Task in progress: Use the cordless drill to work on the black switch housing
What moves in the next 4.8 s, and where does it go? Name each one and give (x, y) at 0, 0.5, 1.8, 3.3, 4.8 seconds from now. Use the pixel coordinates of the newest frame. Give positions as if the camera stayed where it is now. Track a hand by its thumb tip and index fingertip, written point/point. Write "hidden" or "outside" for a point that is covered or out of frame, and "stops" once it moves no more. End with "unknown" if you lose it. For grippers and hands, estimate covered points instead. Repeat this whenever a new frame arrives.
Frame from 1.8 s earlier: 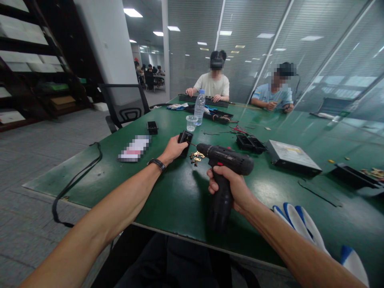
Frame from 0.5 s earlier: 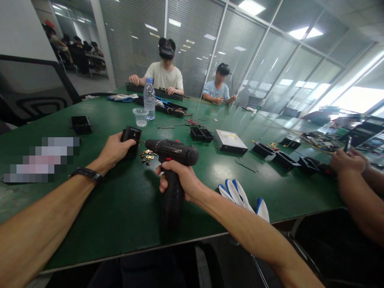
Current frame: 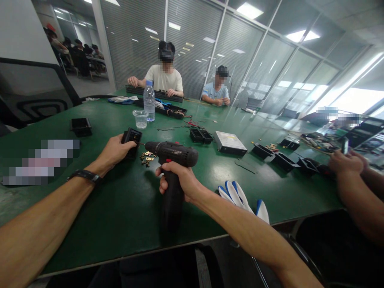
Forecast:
left hand: (137, 144)/(135, 141) (136, 146)/(134, 145) (163, 179)/(165, 185) (158, 181)/(164, 188) (130, 150)/(128, 132)

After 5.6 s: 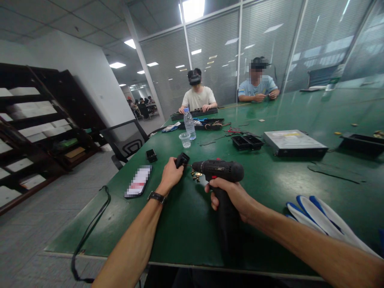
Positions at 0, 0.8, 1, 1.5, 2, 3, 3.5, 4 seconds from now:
black cordless drill: (221, 178) (221, 178) (220, 178) (221, 178) (221, 178) (220, 168) (217, 165) (218, 163)
left hand: (183, 167)/(179, 162) (183, 166)/(176, 159) (183, 164)/(180, 160) (183, 164)/(181, 160) (182, 163)/(179, 161) (181, 163)/(178, 158) (181, 161)/(175, 158) (187, 157)/(187, 153)
right hand: (211, 183)/(208, 191) (211, 183)/(207, 192) (211, 183)/(207, 192) (212, 182)/(207, 191) (213, 182)/(205, 191) (215, 174)/(209, 180) (214, 171)/(208, 178) (214, 170)/(208, 178)

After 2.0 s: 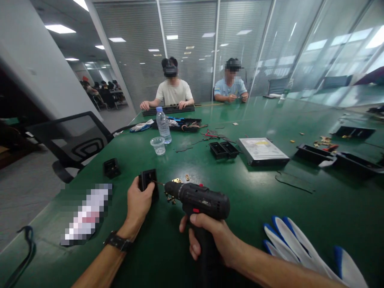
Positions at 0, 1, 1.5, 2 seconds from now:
black cordless drill: (201, 210) (200, 194) (196, 189) (197, 188)
left hand: (153, 182)/(150, 178) (153, 180)/(148, 173) (152, 178)/(145, 172) (160, 176)/(160, 168)
right hand: (193, 218)/(182, 230) (194, 202)/(187, 212) (193, 199)/(186, 209) (193, 198)/(186, 209)

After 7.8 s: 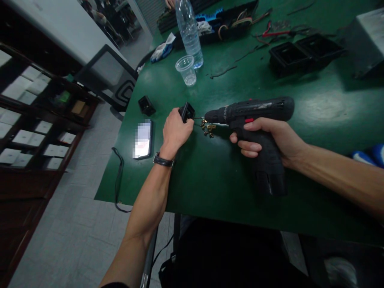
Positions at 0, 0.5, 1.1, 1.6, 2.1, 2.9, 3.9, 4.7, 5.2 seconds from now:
black cordless drill: (253, 120) (259, 119) (262, 117) (259, 119) stops
black switch housing: (187, 113) (184, 109) (182, 107) (180, 109) stops
left hand: (188, 121)/(184, 113) (184, 117)/(178, 105) (185, 114)/(175, 98) (183, 112)/(178, 102) unknown

